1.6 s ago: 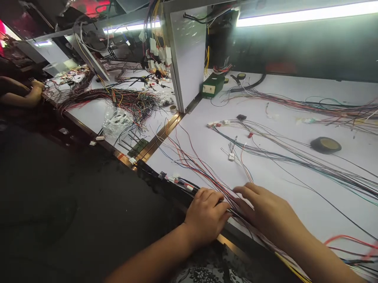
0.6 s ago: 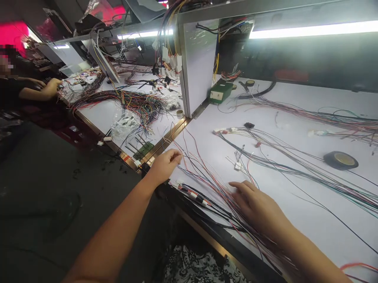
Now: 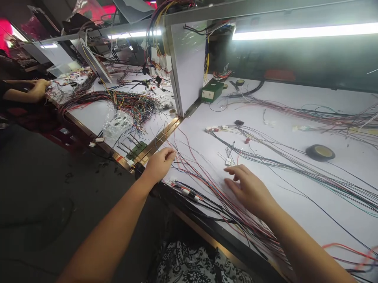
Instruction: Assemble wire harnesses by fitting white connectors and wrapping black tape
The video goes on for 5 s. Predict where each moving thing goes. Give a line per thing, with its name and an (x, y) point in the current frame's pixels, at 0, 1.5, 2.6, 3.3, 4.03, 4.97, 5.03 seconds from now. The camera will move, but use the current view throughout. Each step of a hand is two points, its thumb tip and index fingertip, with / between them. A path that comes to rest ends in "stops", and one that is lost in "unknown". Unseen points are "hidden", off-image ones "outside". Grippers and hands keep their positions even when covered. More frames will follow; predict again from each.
multicolored wire harness with black tape: (232, 204) (230, 200) (243, 211) (242, 211) (246, 214) (247, 219) (249, 228)
left hand: (174, 154)/(175, 155) (179, 150)/(179, 152) (226, 188)/(223, 186) (244, 201)/(237, 200) (246, 206)/(247, 206) (262, 233)/(275, 231) (257, 223)/(269, 218)
right hand: (228, 180)/(225, 175) (226, 185)/(222, 181) (251, 206)/(251, 213) (249, 203)/(249, 208) (252, 211)/(255, 217) unknown

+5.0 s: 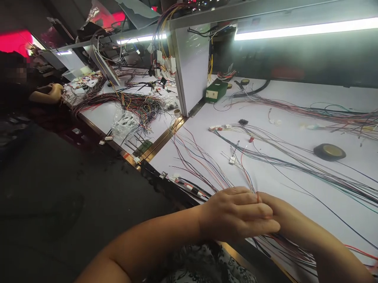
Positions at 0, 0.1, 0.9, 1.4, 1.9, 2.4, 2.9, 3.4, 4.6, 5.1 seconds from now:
multicolored wire harness with black tape: (248, 214) (250, 224) (236, 203) (232, 197) (231, 198) (232, 198) (230, 197) (233, 198) (225, 195) (213, 185)
left hand: (262, 227)/(276, 226) (257, 218)/(270, 213) (177, 165)/(181, 161) (181, 156)/(184, 154) (199, 169)/(203, 154) (217, 193)/(223, 189) (223, 183)/(214, 183) (173, 145)/(169, 142) (188, 145)/(192, 141) (186, 226)/(187, 186)

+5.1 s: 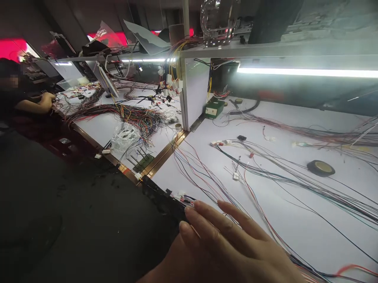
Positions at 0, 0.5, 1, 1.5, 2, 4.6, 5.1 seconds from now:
multicolored wire harness with black tape: (233, 208) (256, 229) (224, 205) (221, 199) (218, 200) hidden (220, 192)
left hand: (210, 257)/(205, 208) (200, 208)/(206, 203) (198, 153)/(202, 152) (201, 155)/(206, 151) (200, 154)/(208, 153) unknown
right hand: (203, 262)/(179, 228) (196, 237)/(213, 185) (226, 213)/(217, 201) (224, 211)/(216, 200) (222, 217)/(213, 203) (240, 155)/(241, 145) (237, 157)/(238, 146)

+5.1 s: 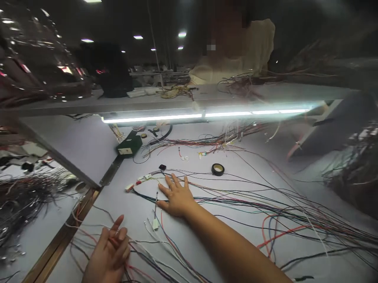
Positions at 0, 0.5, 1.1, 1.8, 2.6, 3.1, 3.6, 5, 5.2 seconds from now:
multicolored wire harness with black tape: (148, 271) (143, 280) outside outside outside outside outside (167, 276) (169, 275)
black connector with dark wires: (162, 167) (162, 167) (162, 167) (162, 167) (162, 167) (162, 167) (163, 167) (116, 222) (117, 224)
left hand: (112, 226)/(122, 218) (109, 227)/(121, 220) (117, 226)/(129, 218) (123, 228)/(131, 217) (116, 250)/(127, 230) (121, 235)/(124, 241) (117, 231)/(131, 223) unknown
right hand: (157, 204)/(158, 186) (168, 173)/(166, 170) (162, 190)/(159, 190) (210, 201)/(209, 204) (159, 278)/outside (147, 238)/(140, 212) (173, 184)/(172, 186) (226, 192)/(224, 194) (245, 194)/(245, 197)

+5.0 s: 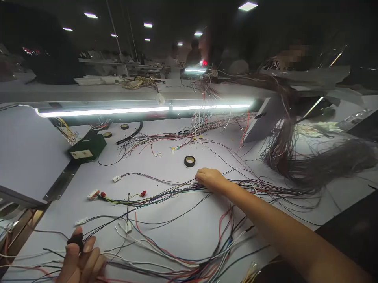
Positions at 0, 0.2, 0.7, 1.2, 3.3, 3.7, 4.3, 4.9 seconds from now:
multicolored wire harness with black tape: (145, 275) (147, 273) (147, 272) (146, 275) hidden (151, 282) outside outside
black connector with dark wires: (76, 241) (76, 243) (86, 239) (80, 249) (84, 234) (87, 236) (89, 239) (96, 240)
right hand: (198, 180)/(196, 183) (213, 179)/(213, 182) (233, 168)/(228, 165) (228, 158)/(223, 156) (251, 182)/(244, 180) (253, 192)/(252, 194) (222, 187)/(219, 188) (132, 213)/(133, 214)

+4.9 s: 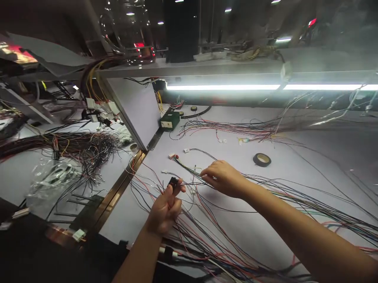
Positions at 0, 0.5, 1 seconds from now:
black connector with dark wires: (174, 183) (172, 183) (165, 178)
white connector with dark wires: (164, 171) (179, 179) (163, 170)
left hand: (171, 185)/(181, 182) (174, 186)/(179, 183) (169, 181)/(173, 174)
right hand: (203, 178)/(202, 180) (182, 181)/(185, 187) (241, 208)/(252, 211)

